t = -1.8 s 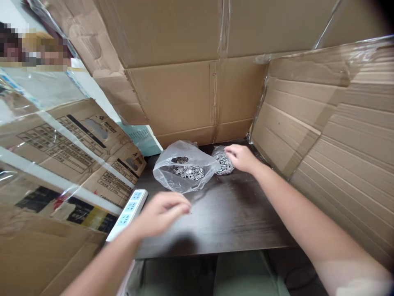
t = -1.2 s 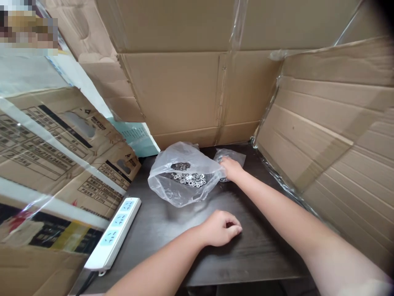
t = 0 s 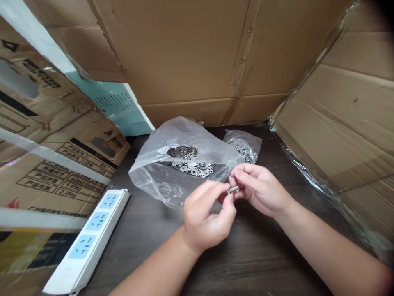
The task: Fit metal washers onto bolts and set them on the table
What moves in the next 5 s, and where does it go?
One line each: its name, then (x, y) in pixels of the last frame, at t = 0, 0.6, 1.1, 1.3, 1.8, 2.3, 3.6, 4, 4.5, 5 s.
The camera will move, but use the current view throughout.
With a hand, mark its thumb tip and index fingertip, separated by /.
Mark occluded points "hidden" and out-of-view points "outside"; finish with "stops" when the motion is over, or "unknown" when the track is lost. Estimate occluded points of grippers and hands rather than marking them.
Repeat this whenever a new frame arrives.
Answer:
silver metal bolt: (233, 190) (245, 203) (246, 205) (244, 203) (238, 195) (205, 170) (227, 184) (237, 187) stops
left hand: (230, 200)/(234, 190) (241, 222)/(245, 211) (242, 222)/(246, 212) (242, 220)/(244, 212) (234, 211)/(236, 200) (207, 176)/(206, 169) (230, 185)/(226, 180) (240, 194)/(237, 189) (240, 193)/(235, 189) (238, 191)/(234, 188)
right hand: (235, 172)/(233, 180) (201, 175)/(196, 174) (200, 174)/(201, 171) (202, 174)/(201, 174) (199, 176)/(201, 178) (203, 168)/(206, 174) (244, 182)/(238, 177) (238, 189)/(230, 183) (243, 184)/(234, 175) (243, 186)/(232, 175)

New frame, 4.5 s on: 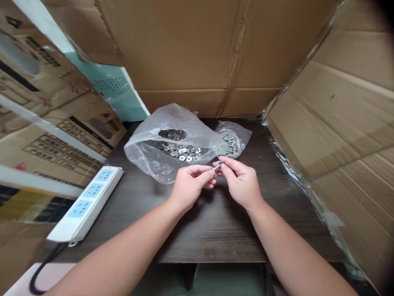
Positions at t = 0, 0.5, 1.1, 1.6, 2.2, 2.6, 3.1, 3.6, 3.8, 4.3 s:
right hand: (222, 166)/(217, 159) (222, 167)/(215, 158) (223, 169)/(214, 164) (225, 171)/(219, 166) (225, 172)/(218, 167) (225, 168)/(222, 178) (231, 160)/(217, 169) (223, 171)/(218, 174) (224, 171)/(221, 179) (226, 176)/(219, 161)

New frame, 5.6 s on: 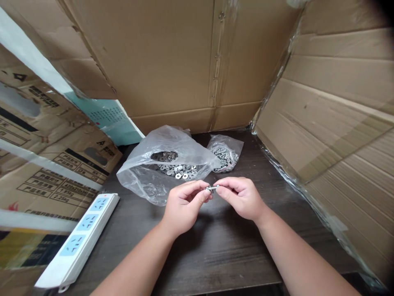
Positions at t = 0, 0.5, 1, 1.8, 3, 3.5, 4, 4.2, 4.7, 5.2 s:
right hand: (218, 191)/(212, 190) (216, 181)/(221, 201) (216, 192)/(212, 185) (216, 186)/(219, 200) (215, 190)/(213, 196) (218, 189)/(214, 183) (216, 190)/(213, 188) (217, 190)/(213, 189) (216, 188)/(215, 192) (217, 190)/(214, 185)

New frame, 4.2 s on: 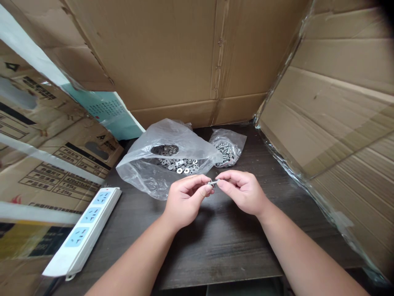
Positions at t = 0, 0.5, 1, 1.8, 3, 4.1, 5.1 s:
right hand: (219, 184)/(215, 183) (219, 182)/(216, 187) (219, 184)/(216, 180) (219, 181)/(224, 194) (219, 186)/(217, 191) (219, 191)/(214, 185) (219, 187)/(217, 192)

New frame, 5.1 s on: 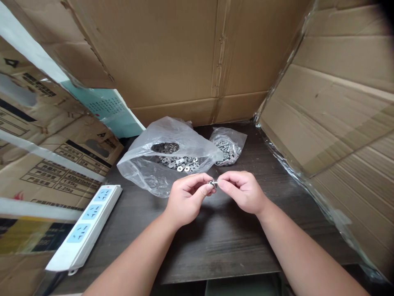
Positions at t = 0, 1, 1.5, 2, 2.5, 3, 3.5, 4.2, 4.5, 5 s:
right hand: (219, 185)/(217, 190) (220, 188)/(216, 185) (220, 184)/(220, 192) (222, 185)/(218, 177) (219, 189)/(216, 187) (219, 184)/(222, 193) (223, 188)/(218, 176) (221, 185)/(219, 191) (221, 183)/(223, 194) (219, 191)/(214, 181)

